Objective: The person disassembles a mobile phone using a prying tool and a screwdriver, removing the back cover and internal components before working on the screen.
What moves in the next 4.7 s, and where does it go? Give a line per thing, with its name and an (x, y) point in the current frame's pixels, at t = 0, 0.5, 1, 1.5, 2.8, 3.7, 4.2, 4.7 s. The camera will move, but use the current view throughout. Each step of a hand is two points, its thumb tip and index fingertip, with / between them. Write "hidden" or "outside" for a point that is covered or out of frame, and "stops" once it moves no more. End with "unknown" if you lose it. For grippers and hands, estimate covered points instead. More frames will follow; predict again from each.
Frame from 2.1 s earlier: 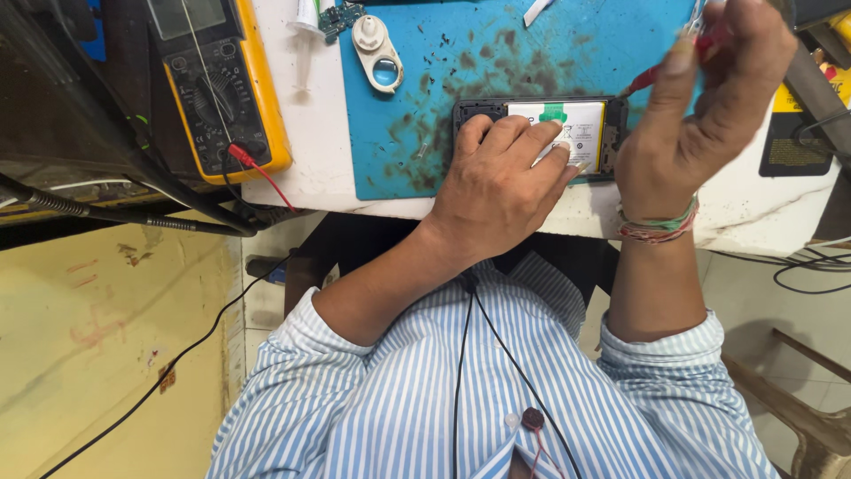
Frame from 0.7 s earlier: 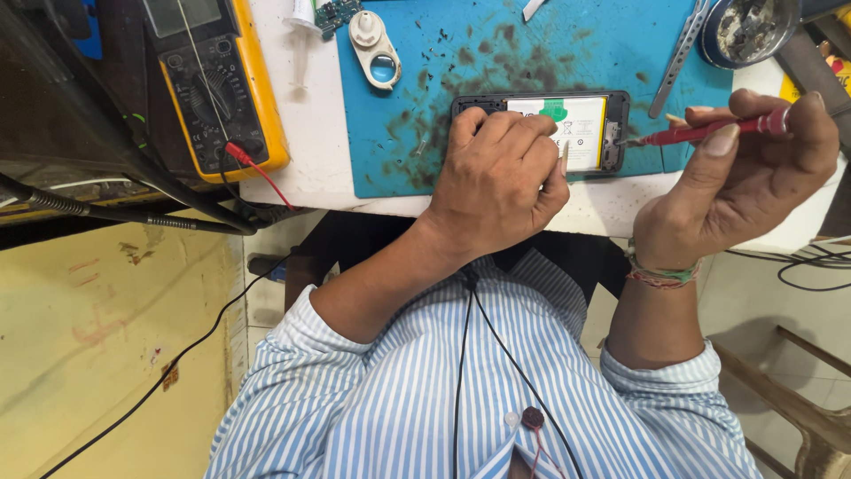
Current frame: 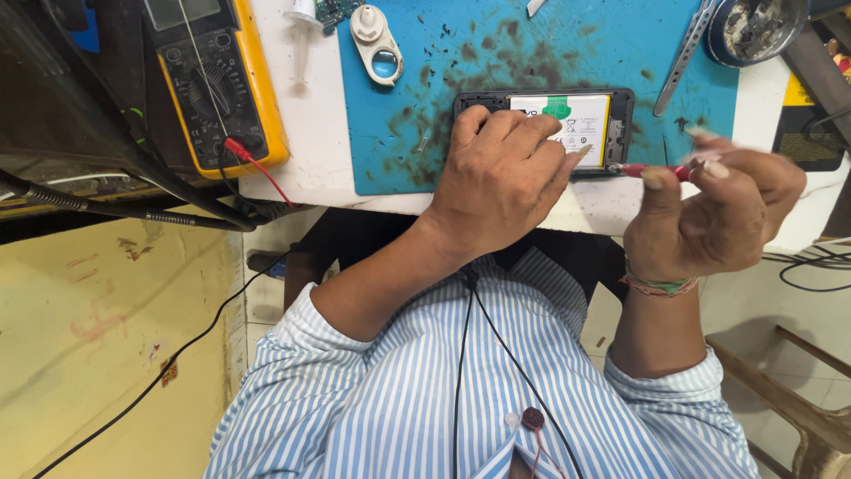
black smartphone: (544, 132) (541, 133) (543, 133) (544, 133) (545, 135) (545, 130) (433, 77) (419, 82)
red screwdriver: (672, 173) (657, 157) (676, 146) (670, 159) (767, 156) (720, 79) (774, 90) (774, 90)
left hand: (573, 161)/(552, 153) (562, 156)/(559, 142) (577, 163)/(554, 155) (562, 163)/(571, 141) (534, 143)/(541, 128) (553, 186)/(571, 73) (445, 80)/(450, 42) (399, 67)/(438, 23)
right hand: (661, 170)/(708, 158) (675, 155)/(695, 133) (685, 154)/(722, 121) (692, 163)/(720, 135) (786, 154)/(842, 137) (728, 105)/(735, 79) unknown

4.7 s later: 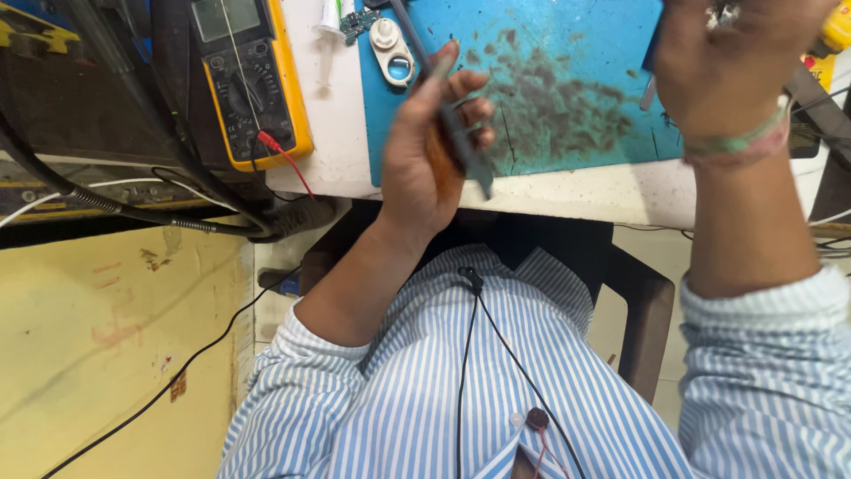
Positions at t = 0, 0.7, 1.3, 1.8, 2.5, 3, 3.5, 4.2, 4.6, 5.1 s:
black smartphone: (441, 93) (470, 117) (551, 201) (477, 96) (495, 128) (501, 134) (513, 124) (518, 130) (516, 132) (508, 132)
blue utility knife: (652, 51) (684, 204) (753, 273) (648, 287) (622, 286) (634, 288) (697, 212) (662, 286) (652, 292) (657, 266)
left hand: (425, 80)/(458, 43) (450, 106)/(489, 135) (535, 201)/(553, 177) (464, 101)/(499, 44) (422, 87)/(524, 86) (440, 86)/(527, 94) (464, 75)/(555, 81) (461, 80)/(553, 89) (459, 82)/(547, 93) (441, 88)/(531, 93)
right hand: outside (602, 169)/(615, 155) (694, 241)/(715, 216) (589, 249)/(619, 221) (542, 224)/(564, 225) (563, 220)/(568, 225) (585, 218)/(589, 203) (566, 238)/(591, 231) (567, 236)/(592, 235) (589, 232)/(612, 209)

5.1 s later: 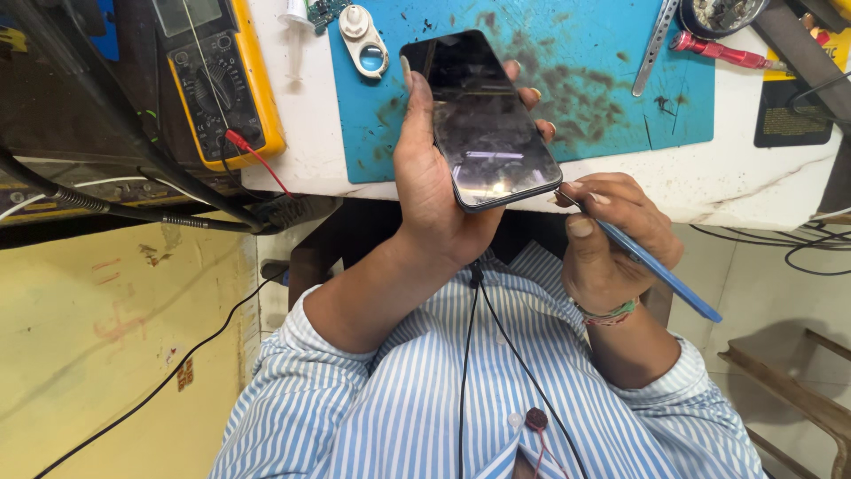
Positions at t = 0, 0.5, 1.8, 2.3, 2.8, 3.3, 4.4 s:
black smartphone: (480, 120) (476, 116) (476, 117) (494, 127) (498, 129) (495, 126) (522, 145)
blue utility knife: (641, 257) (628, 207) (644, 256) (635, 281) (641, 287) (645, 295) (589, 264)
left hand: (408, 77)/(502, 77) (401, 90)/(499, 65) (398, 88)/(494, 72) (427, 80)/(506, 84) (432, 80)/(518, 89) (436, 85)/(519, 92) (444, 108)/(548, 103)
right hand: (569, 222)/(593, 197) (578, 199)/(567, 180) (572, 211)/(588, 193) (551, 227)/(574, 224) (556, 229)/(576, 232) (564, 217)/(566, 220) (559, 209)/(560, 224)

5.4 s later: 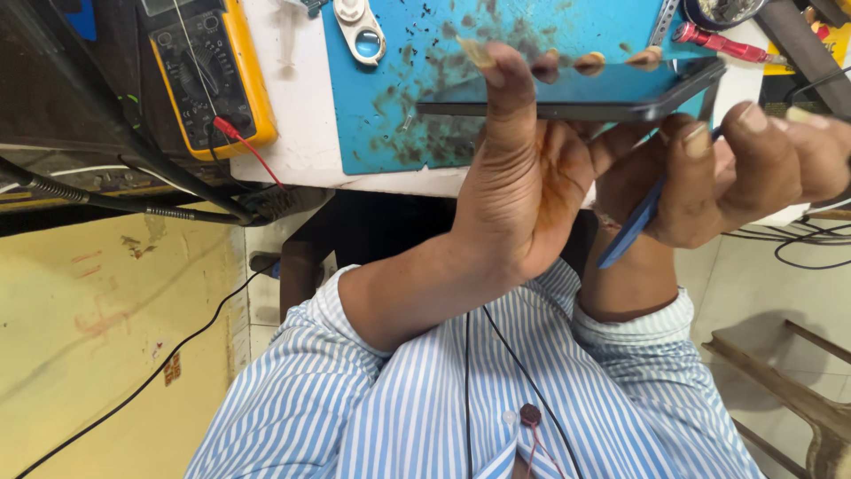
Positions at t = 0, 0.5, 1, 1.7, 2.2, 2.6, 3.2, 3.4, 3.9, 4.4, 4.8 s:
black smartphone: (572, 90) (471, 141) (499, 163) (463, 97) (465, 78) (458, 65) (438, 65) (438, 68) (535, 169) (541, 267) (519, 281)
blue utility knife: (645, 206) (743, 164) (747, 147) (713, 12) (627, 9) stops
SIM card tray: hidden hidden hidden (589, 60) (583, 74) (581, 73) outside outside (590, 13) stops
left hand: (497, 94)/(552, 82) (540, 250)/(439, 61) (572, 261)/(496, 104) (543, 120)/(451, 8) (506, 77)/(458, 2) (491, 57)/outside (435, 46)/outside (437, 52)/outside (344, 173)/(496, 110) (543, 292)/(564, 275) (534, 285)/(567, 260)
right hand: (666, 135)/(737, 124) (685, 125)/(678, 97) (664, 111)/(655, 86) (673, 23)/(676, 48) (591, 79)/(595, 55) (596, 68)/(597, 53) (631, 14)/outside (628, 10)/outside (608, 189)/(630, 169) (560, 245)/(610, 193) (573, 308)/(628, 305)

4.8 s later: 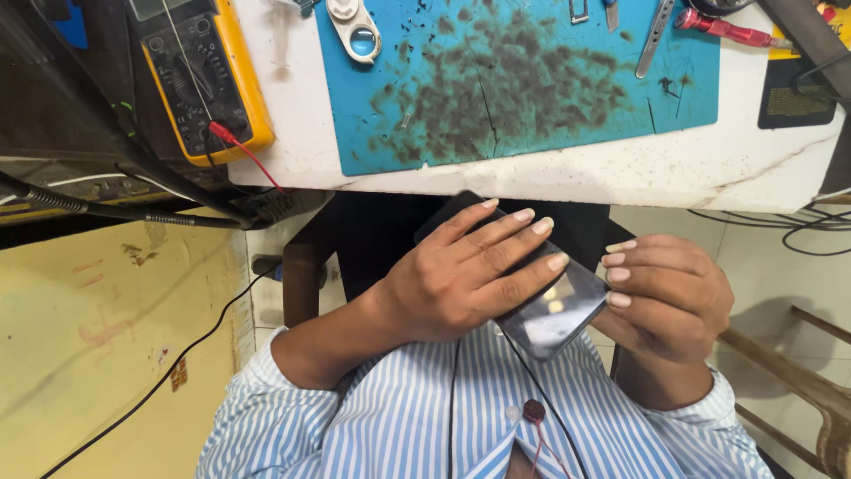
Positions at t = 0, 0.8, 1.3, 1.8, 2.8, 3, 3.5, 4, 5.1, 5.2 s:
black smartphone: (512, 275) (516, 279) (510, 273) (512, 276) (500, 279) (485, 268) (495, 152) (485, 108) (489, 94) (480, 80)
left hand: (528, 279)/(559, 252) (518, 289)/(548, 256) (500, 264)/(528, 242) (494, 270)/(515, 248) (481, 272)/(503, 250) (494, 258)/(509, 227) (511, 153)/(508, 153) (500, 111)/(496, 106) (451, 102)/(446, 80) (445, 94)/(439, 72)
right hand: (568, 300)/(624, 295) (568, 294)/(609, 299) (558, 287)/(575, 286) (544, 292)/(566, 292) (533, 297)/(545, 298) (555, 296)/(582, 291) (574, 174)/(622, 168) (565, 111)/(595, 111) (560, 108)/(570, 88) (539, 118)/(556, 90)

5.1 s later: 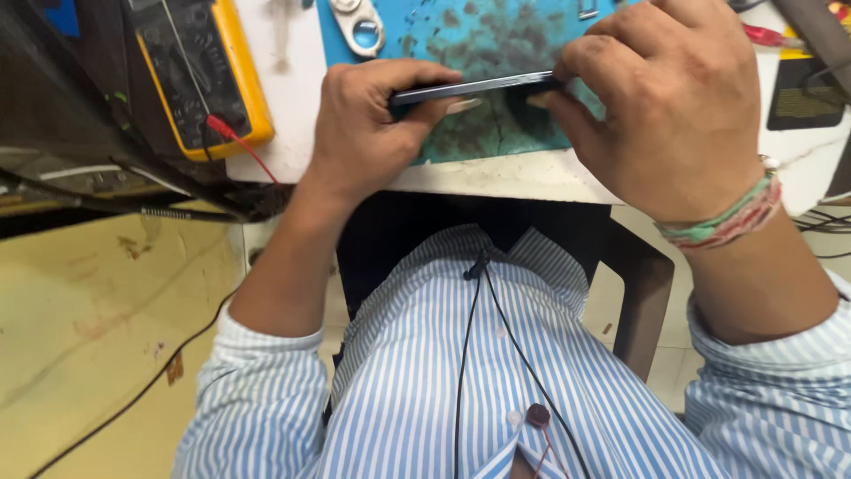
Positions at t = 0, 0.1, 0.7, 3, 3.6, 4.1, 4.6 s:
black smartphone: (505, 84) (497, 69) (475, 71) (532, 58) (537, 56) (571, 31) (530, 60)
left hand: (464, 91)/(461, 68) (459, 83)/(454, 60) (459, 83)/(449, 69) (544, 23)/(529, 36) (548, 27)/(534, 37) (542, 31)/(552, 8) (488, 71)/(483, 50)
right hand: (578, 102)/(591, 80) (556, 111)/(576, 82) (510, 85)/(511, 72) unknown

